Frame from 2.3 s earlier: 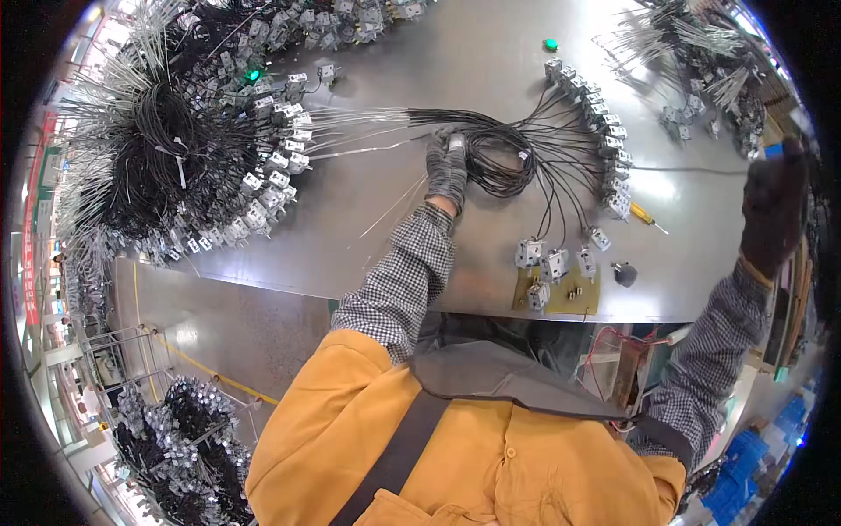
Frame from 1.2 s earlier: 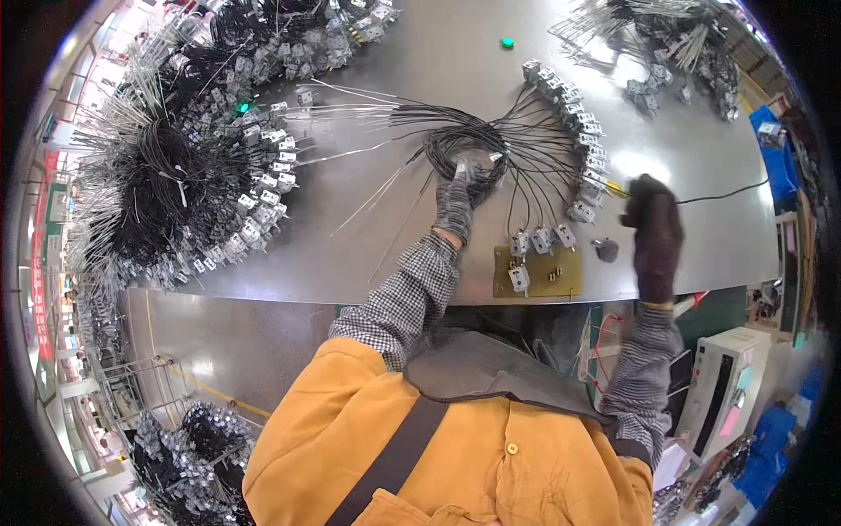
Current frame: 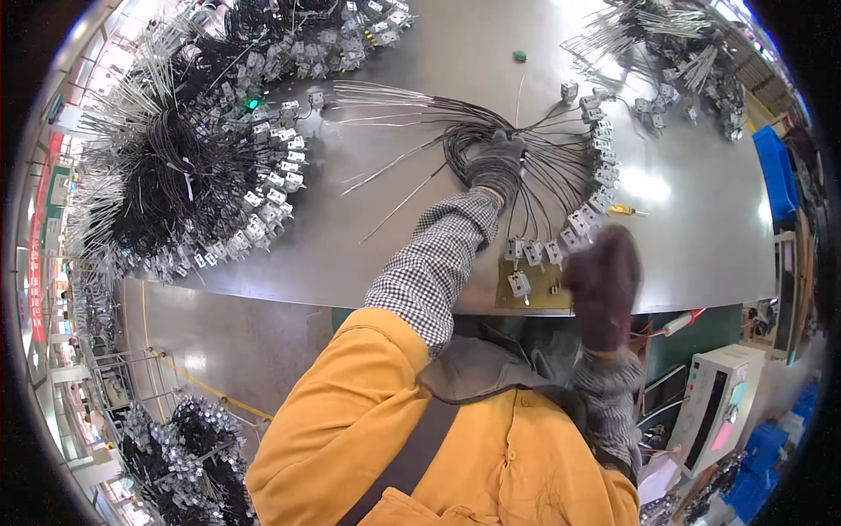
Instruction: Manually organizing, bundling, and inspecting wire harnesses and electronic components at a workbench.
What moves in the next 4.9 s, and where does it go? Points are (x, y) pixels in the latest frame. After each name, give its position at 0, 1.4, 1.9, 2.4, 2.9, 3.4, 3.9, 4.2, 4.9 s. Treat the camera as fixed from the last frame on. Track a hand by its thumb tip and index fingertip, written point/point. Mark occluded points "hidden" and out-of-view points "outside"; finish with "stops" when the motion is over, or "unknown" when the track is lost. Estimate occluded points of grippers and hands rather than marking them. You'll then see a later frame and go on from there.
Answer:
coiled black wire bundle with metal switches: (493, 155) (476, 145) (231, 151) (241, 161) (221, 154) stops
single black wire with metal switch: hidden (729, 282) (708, 278) (716, 258) (652, 257) (634, 279) (558, 301) (627, 312) (606, 480)
left hand: (516, 164)/(515, 144) (462, 119)/(462, 118) (203, 127)/(193, 123) (245, 140)/(214, 142) (425, 141)/(470, 101) (606, 212)/(620, 228) (577, 161)/(613, 179) (554, 127)/(619, 133) (655, 404)/(656, 423)
right hand: (581, 260)/(588, 261) (757, 325)/(774, 310) (742, 314)/(765, 303) (737, 286)/(765, 285) (724, 293)/(704, 298) (612, 355)/(619, 344) (569, 344)/(570, 322) (656, 381)/(665, 369) outside

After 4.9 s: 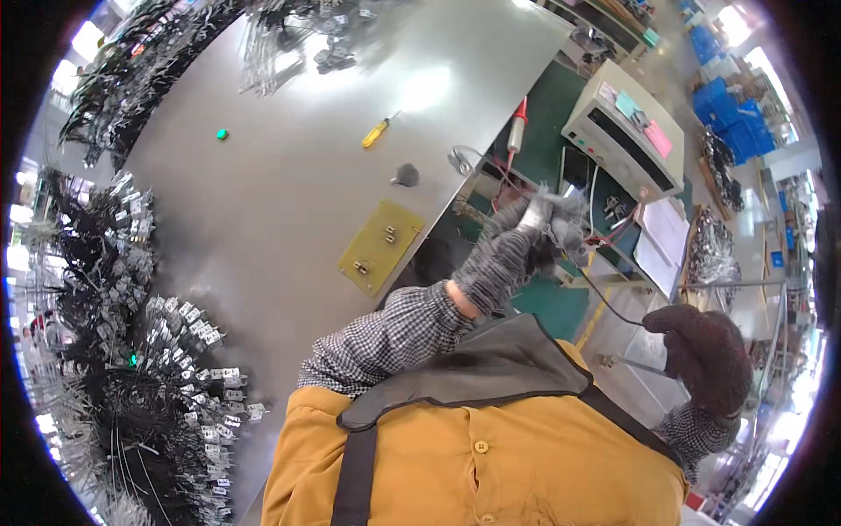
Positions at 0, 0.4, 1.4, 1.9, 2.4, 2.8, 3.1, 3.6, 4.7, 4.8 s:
single black wire with metal switch: (598, 292) (566, 299) hidden hidden hidden hidden hidden hidden hidden hidden
thin coiled black wire bundle with metal switches: hidden hidden hidden hidden hidden hidden hidden (251, 2) (281, 31) (279, 39)
left hand: (544, 199)/(573, 206) (521, 263)/(532, 271) (454, 306)/(447, 289) (413, 278)/(425, 281) (419, 297)/(426, 295) (434, 249)/(445, 242) (327, 153)/(316, 148) (279, 74)/(257, 81) (304, 151)/(294, 152) (310, 153)/(296, 155)
right hand: (675, 341)/(664, 329) (603, 309)/(594, 316) (414, 220)/(412, 215) (398, 193)/(396, 187) (413, 205)/(410, 197) (479, 210)/(480, 203) (468, 170)/(472, 175) (433, 153)/(441, 161) (448, 16)/outside (420, 3)/(424, 2)

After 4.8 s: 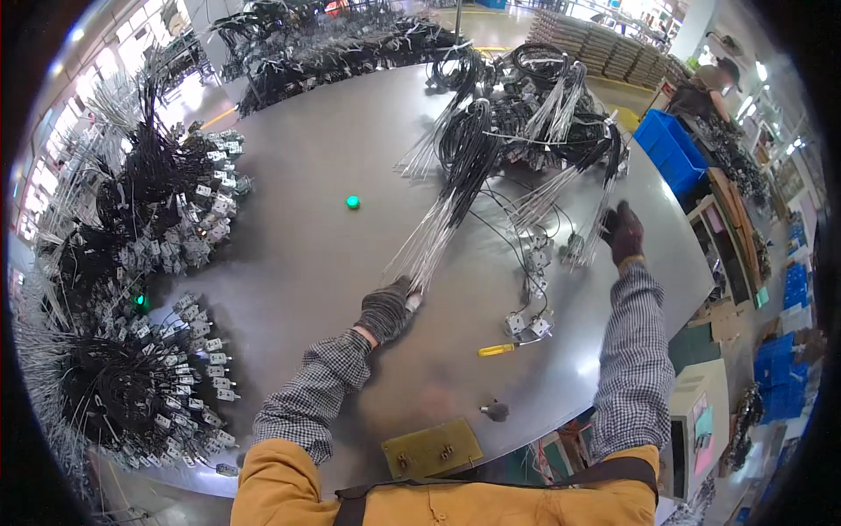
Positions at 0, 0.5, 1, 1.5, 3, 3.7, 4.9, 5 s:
thin coiled black wire bundle with metal switches: (469, 142) (472, 141) (468, 144) (449, 152) (395, 156) (407, 146) (297, 317) (288, 328)
thick coiled black wire bundle with metal switches: hidden hidden hidden hidden hidden (422, 153) (321, 336) (305, 345)
tied black wire coil with silver tips: (594, 142) (582, 129) (586, 115) (601, 112) (608, 156) stops
left hand: (423, 298)/(409, 282) (455, 283)/(437, 259) (468, 283)/(454, 269) (353, 291)/(346, 281) (385, 208)/(378, 205) (345, 150)/(368, 140) (225, 406)/(244, 371) (245, 399)/(225, 374)
right hand: (619, 206)/(620, 201) (570, 148)/(568, 160) (604, 137)/(599, 124) (608, 120)/(606, 120) (459, 132)/(466, 96) (446, 211)/(466, 211) (387, 141)/(392, 139) (390, 112)/(392, 109)

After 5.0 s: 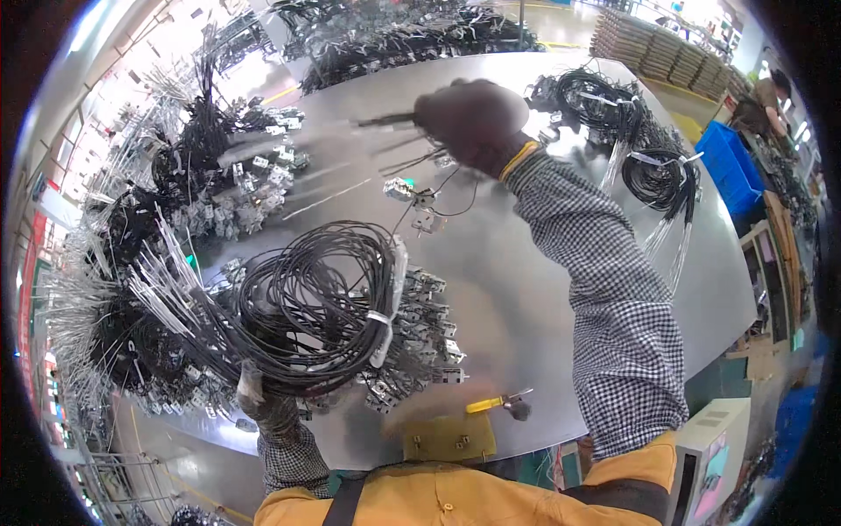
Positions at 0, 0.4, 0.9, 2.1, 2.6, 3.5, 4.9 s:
thin coiled black wire bundle with metal switches: (322, 305) (309, 315) (408, 267) (368, 290) (352, 284) (348, 271) (412, 272)
thick coiled black wire bundle with metal switches: (335, 322) (323, 330) (427, 280) (386, 302) (371, 295) (486, 285) (463, 317)
loose black wire bundle with metal switches: (453, 145) (584, 157) (593, 171) (581, 177) (603, 177) (575, 207) (575, 207)
left hand: (272, 362)/(259, 338) (251, 375)/(242, 348) (315, 297)/(325, 260) (264, 336)/(293, 296) (275, 321)/(291, 292) (283, 287)/(309, 266) (341, 252)/(386, 231)
right hand: (427, 116)/(430, 113) (594, 81)/(595, 77) (574, 114)/(580, 99) (517, 268)/(513, 254) (570, 276)/(573, 273) (548, 200)/(540, 230) (487, 230)/(482, 211)

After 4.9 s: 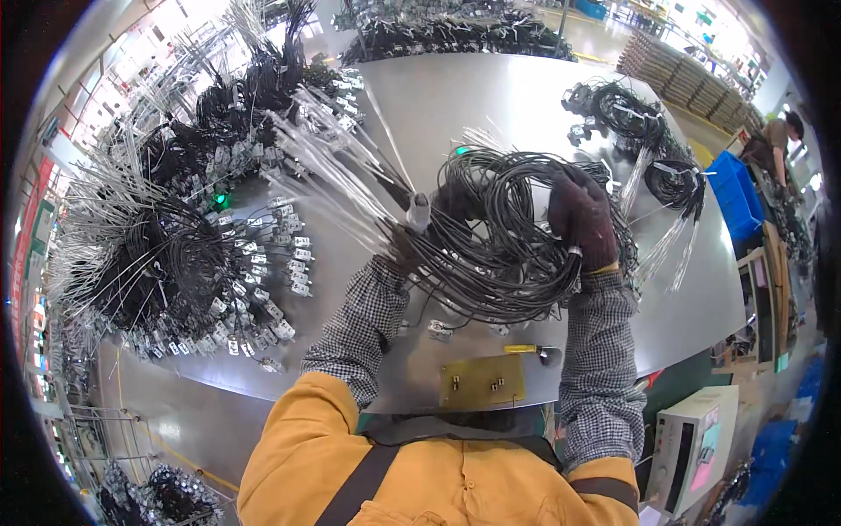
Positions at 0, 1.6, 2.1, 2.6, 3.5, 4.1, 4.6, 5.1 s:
thin coiled black wire bundle with metal switches: (480, 217) (393, 242) (348, 465) (381, 308) (340, 309) (260, 268) (311, 292) (364, 278)
thick coiled black wire bundle with metal switches: (526, 256) (455, 186) (461, 280) (441, 253) (447, 238) (608, 231) (604, 219) (623, 202)
left hand: (420, 188)/(458, 179) (294, 227)/(276, 192) (178, 362)/(202, 301) (314, 279)/(300, 234) (368, 304)/(362, 230) (217, 250)/(241, 246) (251, 263)/(299, 246) (324, 254)/(365, 241)
right hand: (557, 184)/(550, 172) (442, 214)/(439, 177) (484, 302)/(481, 256) (433, 240)/(451, 194) (415, 332)/(430, 259) (598, 241)/(611, 225) (605, 216)/(635, 207) (629, 202)/(640, 201)

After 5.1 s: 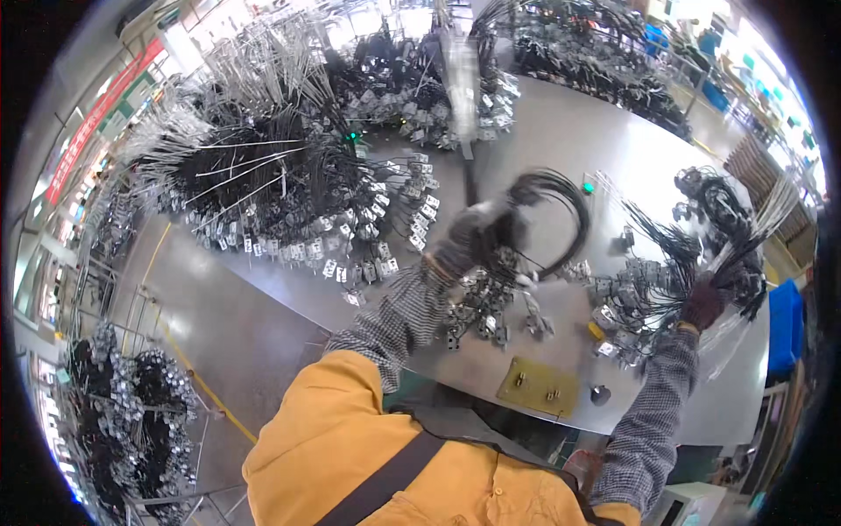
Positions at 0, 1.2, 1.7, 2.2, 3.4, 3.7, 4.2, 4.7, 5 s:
thin coiled black wire bundle with metal switches: (532, 230) (454, 233) (513, 227) (529, 229) (516, 227) stops
yellow screwdriver: (597, 330) (597, 330) (631, 293) (613, 316) (584, 309) stops
small dark gray knob: (599, 394) (599, 394) hidden hidden hidden hidden (558, 380) (550, 383) (546, 386)
left hand: (494, 202)/(524, 209) (509, 231)/(478, 191) (539, 256)/(517, 219) (550, 235)/(535, 237) (470, 321)/(472, 297) (440, 262)/(450, 248) (474, 333)/(475, 325) (489, 355)/(496, 341) (494, 364)/(506, 349)
right hand: (705, 278)/(713, 282) (703, 271)/(718, 269) (618, 313)/(621, 299) (589, 332)/(592, 330) (571, 384)/(586, 378) (565, 383)/(587, 380) (548, 382)/(567, 376) (540, 385)/(556, 376) (538, 388)/(552, 376)

